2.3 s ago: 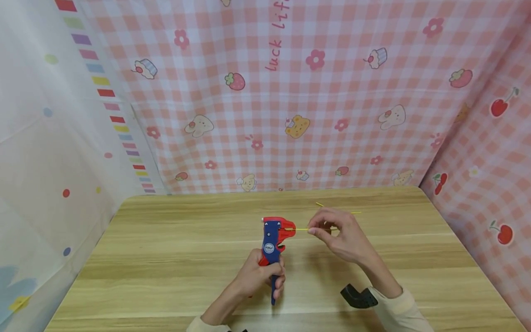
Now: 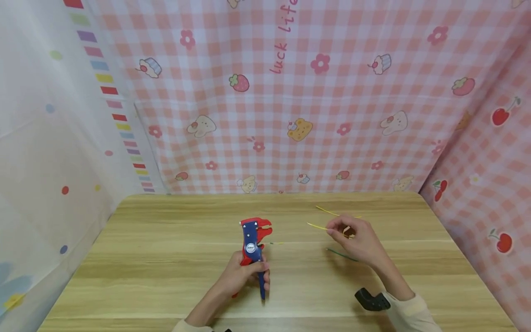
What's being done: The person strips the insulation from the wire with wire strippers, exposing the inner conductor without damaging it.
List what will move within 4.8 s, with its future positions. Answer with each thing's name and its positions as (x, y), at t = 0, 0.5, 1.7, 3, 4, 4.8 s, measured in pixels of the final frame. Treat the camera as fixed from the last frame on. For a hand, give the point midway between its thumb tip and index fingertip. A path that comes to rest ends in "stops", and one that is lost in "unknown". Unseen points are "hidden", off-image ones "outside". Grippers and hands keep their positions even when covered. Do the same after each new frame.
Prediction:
yellow wire: (330, 231) (335, 235) (344, 243) stops
right hand: (323, 227) (328, 231) (338, 239) (338, 232) (333, 213) (331, 213)

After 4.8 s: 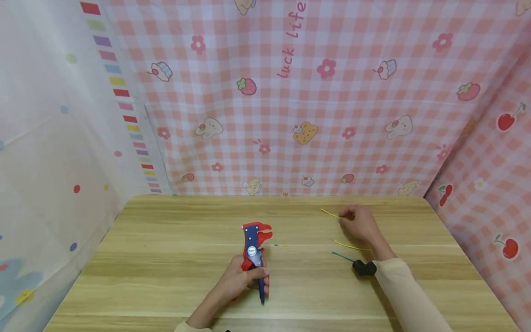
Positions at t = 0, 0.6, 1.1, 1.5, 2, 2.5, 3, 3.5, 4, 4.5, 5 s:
red and blue wire stripper: (252, 253) (252, 253) (252, 253) (253, 254) (253, 253) (255, 250) (258, 249) (261, 246) (267, 244) (271, 243) (275, 245)
yellow wire: (342, 218) (341, 219) (342, 221) (342, 222) (339, 222) (338, 224) (335, 225) (329, 225) (323, 226) (320, 226) (318, 227)
left hand: (268, 264) (268, 264) (268, 263) (268, 266) (268, 263) (270, 261) (274, 259) (277, 257) (283, 255) (287, 256) (291, 259)
right hand: (335, 215) (336, 217) (337, 217) (335, 217) (334, 220) (332, 221) (329, 223) (324, 224) (318, 225) stops

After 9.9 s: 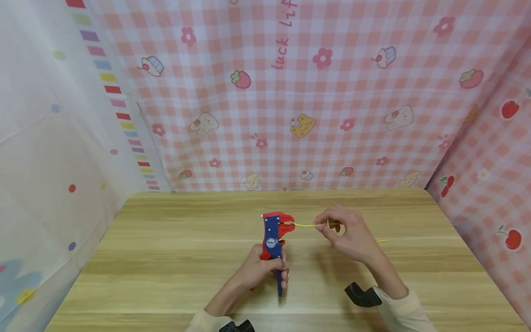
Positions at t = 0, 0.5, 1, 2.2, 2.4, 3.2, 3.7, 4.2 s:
red and blue wire stripper: (272, 245) (264, 239) (259, 238) (240, 242) (237, 244) (227, 248) stops
yellow wire: (315, 225) (318, 221) (326, 219) (344, 224) (346, 226) (353, 230) (353, 233) (355, 234)
left hand: (284, 259) (279, 251) (274, 247) (256, 251) (253, 252) (243, 251) (236, 256) (233, 259)
right hand: (312, 223) (315, 221) (320, 218) (338, 223) (340, 224) (346, 228) stops

